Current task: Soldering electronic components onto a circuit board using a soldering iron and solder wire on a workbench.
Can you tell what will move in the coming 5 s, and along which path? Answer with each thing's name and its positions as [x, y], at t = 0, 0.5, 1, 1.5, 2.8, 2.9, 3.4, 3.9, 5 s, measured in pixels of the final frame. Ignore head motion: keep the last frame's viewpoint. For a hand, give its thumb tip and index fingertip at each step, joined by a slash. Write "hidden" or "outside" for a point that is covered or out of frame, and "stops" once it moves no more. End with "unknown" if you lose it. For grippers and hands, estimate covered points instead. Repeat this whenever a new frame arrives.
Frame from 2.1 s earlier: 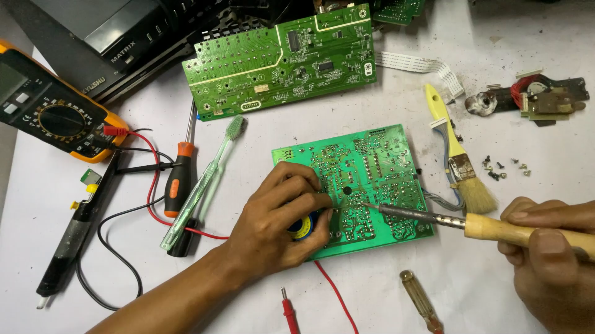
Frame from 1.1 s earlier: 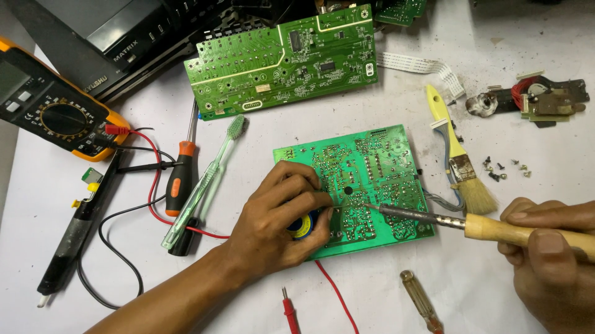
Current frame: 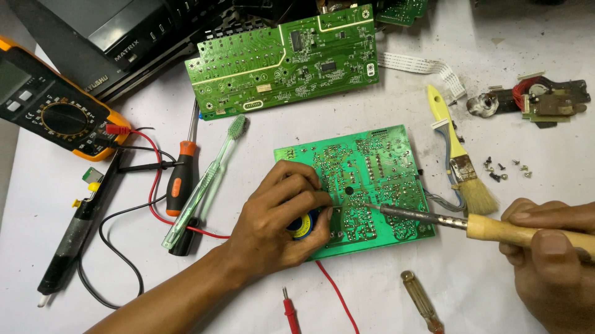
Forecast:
soldering iron with wooden handle: [478, 227] [476, 226] [477, 226] [486, 228] [594, 134] [588, 132] [583, 131] outside [491, 224]
right hand: [545, 227]/[525, 227] [540, 228]/[522, 228] [545, 226]/[522, 226] [553, 230]/[533, 226] outside outside outside outside [559, 228]/[535, 222]

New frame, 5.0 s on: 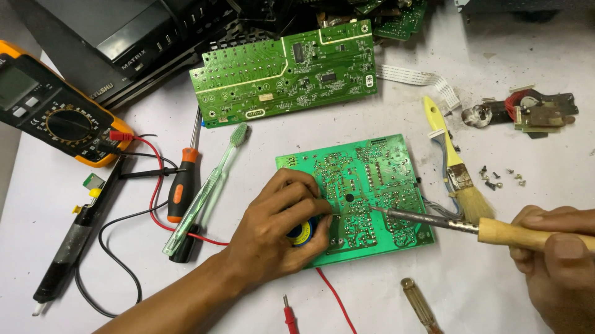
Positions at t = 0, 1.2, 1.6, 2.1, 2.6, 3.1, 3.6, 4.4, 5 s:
soldering iron with wooden handle: [489, 231] [473, 237] [471, 237] [472, 237] [487, 235] [490, 236] [481, 238] [476, 238] [475, 239]
right hand: [554, 235]/[531, 229] [540, 241]/[518, 231] [536, 239]/[515, 230] [539, 236]/[515, 231] [560, 242]/[530, 232] [552, 235]/[533, 231] [547, 239]/[524, 237] [544, 237]/[519, 237] [541, 239]/[521, 239]

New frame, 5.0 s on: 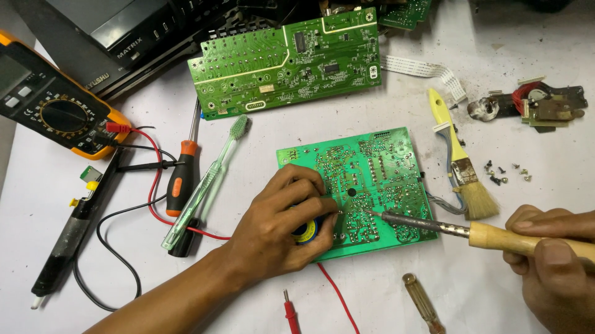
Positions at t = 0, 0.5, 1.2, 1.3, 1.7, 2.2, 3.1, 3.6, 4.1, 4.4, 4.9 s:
soldering iron with wooden handle: [480, 235] [480, 235] [487, 234] [489, 233] [489, 234] [485, 234] [484, 234] [496, 233] [495, 231] [498, 231] [495, 236]
right hand: [548, 236]/[527, 236] [547, 236]/[525, 236] [558, 235]/[533, 235] [555, 236]/[533, 233] [562, 237]/[534, 234] [545, 241]/[529, 238] [550, 242]/[530, 237] [539, 237]/[545, 235] [570, 228]/[541, 229] [560, 234]/[543, 230] [527, 233]/[546, 259]

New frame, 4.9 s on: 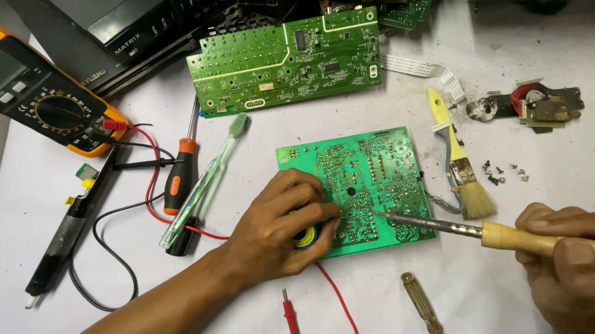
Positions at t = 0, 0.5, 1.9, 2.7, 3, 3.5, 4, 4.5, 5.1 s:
soldering iron with wooden handle: [493, 236] [492, 237] [480, 238] [480, 240] [480, 239] [476, 238] [476, 238] [476, 238] [481, 238]
right hand: [524, 233]/[542, 259] [562, 236]/[537, 234] [551, 242]/[527, 238] [550, 241]/[525, 238] [551, 241]/[526, 240] [547, 243]/[525, 238] [545, 243]/[522, 236] [545, 244]/[523, 237] [551, 238]/[526, 237]

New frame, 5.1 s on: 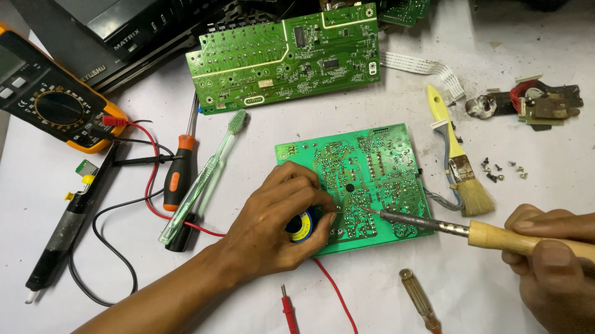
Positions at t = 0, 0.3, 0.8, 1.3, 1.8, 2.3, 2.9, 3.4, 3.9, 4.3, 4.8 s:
right hand: [549, 234]/[524, 233] [548, 238]/[528, 237] [548, 240]/[525, 238] [547, 239]/[522, 238] [543, 239]/[520, 236] [544, 240]/[522, 235] [550, 244]/[531, 242] [545, 248]/[528, 241] [547, 245]/[526, 240] [546, 246]/[525, 240] [550, 250]/[529, 243]

